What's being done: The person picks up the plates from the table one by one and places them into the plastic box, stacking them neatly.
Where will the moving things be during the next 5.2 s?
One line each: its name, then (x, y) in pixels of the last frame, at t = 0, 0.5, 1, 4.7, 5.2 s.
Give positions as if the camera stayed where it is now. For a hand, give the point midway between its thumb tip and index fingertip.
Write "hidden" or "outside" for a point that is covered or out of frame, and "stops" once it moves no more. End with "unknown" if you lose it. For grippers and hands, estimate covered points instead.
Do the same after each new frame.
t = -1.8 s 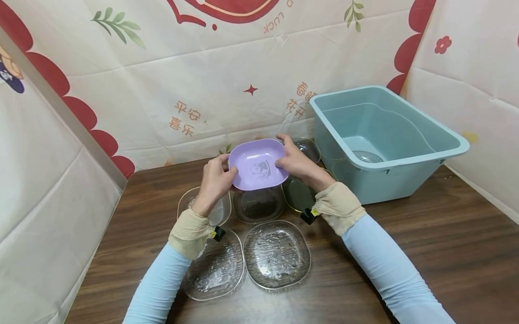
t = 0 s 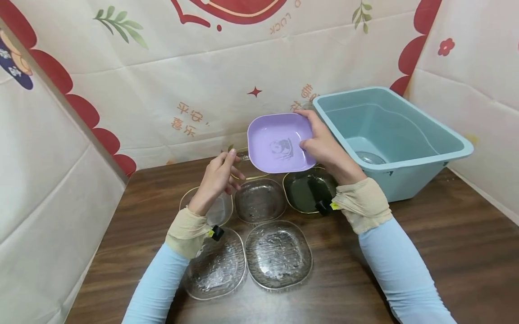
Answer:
purple plastic plate: (281, 143) (290, 130) (307, 123) (369, 175) (368, 179)
left hand: (246, 154) (244, 156) (240, 163) (244, 167) (245, 168)
right hand: (308, 128) (320, 117) (352, 90) (392, 159) (391, 158)

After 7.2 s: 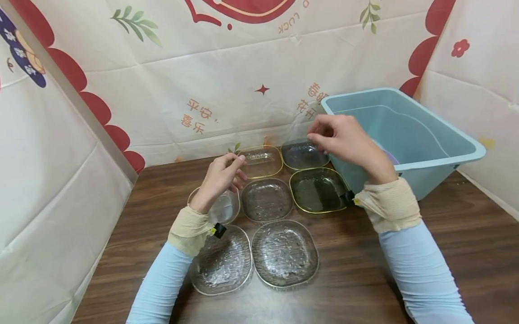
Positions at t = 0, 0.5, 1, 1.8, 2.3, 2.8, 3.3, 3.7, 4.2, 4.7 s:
clear gold-rimmed plate: (219, 206) (219, 206) (219, 206) (219, 206) (216, 204) (214, 205) (211, 200) (211, 190) (224, 181) (253, 183)
left hand: (255, 160) (259, 164) (233, 160) (219, 178) (213, 192) (207, 193) (203, 187) (201, 178) (212, 169) (238, 168)
right hand: (319, 138) (309, 151) (310, 151) (310, 155) (307, 157) (307, 157) (307, 157) (307, 158) (305, 157) (294, 155)

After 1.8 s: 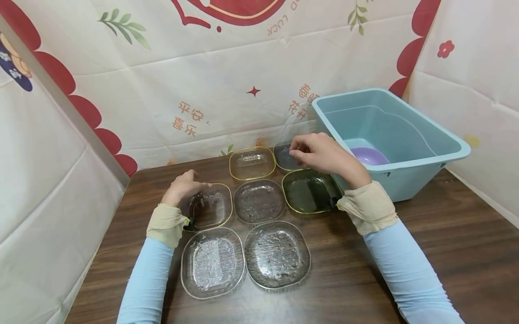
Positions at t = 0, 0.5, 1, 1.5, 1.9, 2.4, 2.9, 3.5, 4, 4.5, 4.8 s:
clear gold-rimmed plate: (208, 206) (206, 207) (204, 207) (201, 202) (200, 192) (213, 183) (242, 184) (256, 186) (262, 188) (264, 183) (266, 168)
left hand: (211, 180) (205, 194) (199, 195) (195, 190) (193, 180) (204, 171) (229, 170) (243, 170) (247, 170) (247, 165) (244, 157)
right hand: (300, 155) (298, 157) (297, 157) (298, 158) (297, 158) (296, 158) (284, 156) (277, 168) (277, 168) (280, 164) (287, 153)

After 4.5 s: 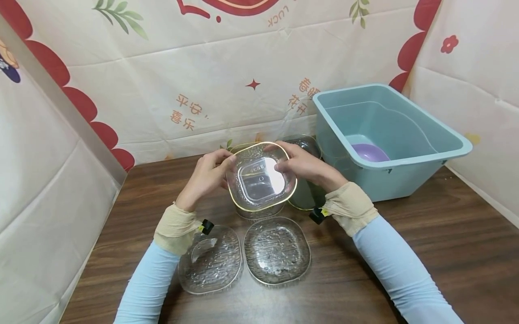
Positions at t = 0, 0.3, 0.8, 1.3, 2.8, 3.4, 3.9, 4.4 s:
clear gold-rimmed plate: (262, 176) (265, 163) (290, 135) (309, 124) (383, 93) (372, 130) (370, 138) (373, 143)
right hand: (279, 159) (286, 148) (310, 120) (333, 109) (414, 77) (387, 121) (382, 132) (384, 141)

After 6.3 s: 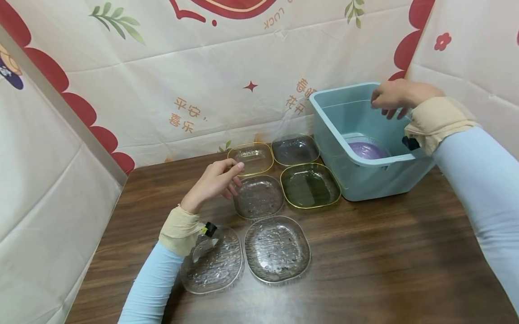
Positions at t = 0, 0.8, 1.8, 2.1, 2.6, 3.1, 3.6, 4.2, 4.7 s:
clear ribbed plate: (212, 258) (212, 258) (212, 258) (212, 258) (212, 258) (212, 259) (215, 255) (223, 242) (240, 215)
left hand: (253, 168) (248, 167) (237, 171) (230, 195) (227, 226) (227, 230) (226, 227) (225, 215) (231, 198)

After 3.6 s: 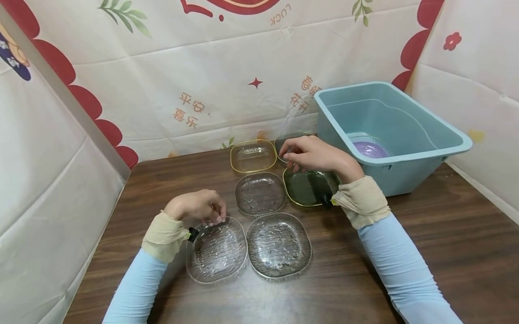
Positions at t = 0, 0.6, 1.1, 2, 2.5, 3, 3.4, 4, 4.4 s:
clear ribbed plate: (217, 249) (225, 236) (242, 210) (272, 167) (279, 160) (282, 139) (298, 122) (348, 99) (384, 76)
left hand: (228, 223) (227, 211) (234, 193) (254, 163) (256, 155) (253, 154) stops
right hand: (291, 157) (290, 158) (288, 155) (291, 148) (297, 145) (303, 123) (319, 107) (368, 81) (407, 61)

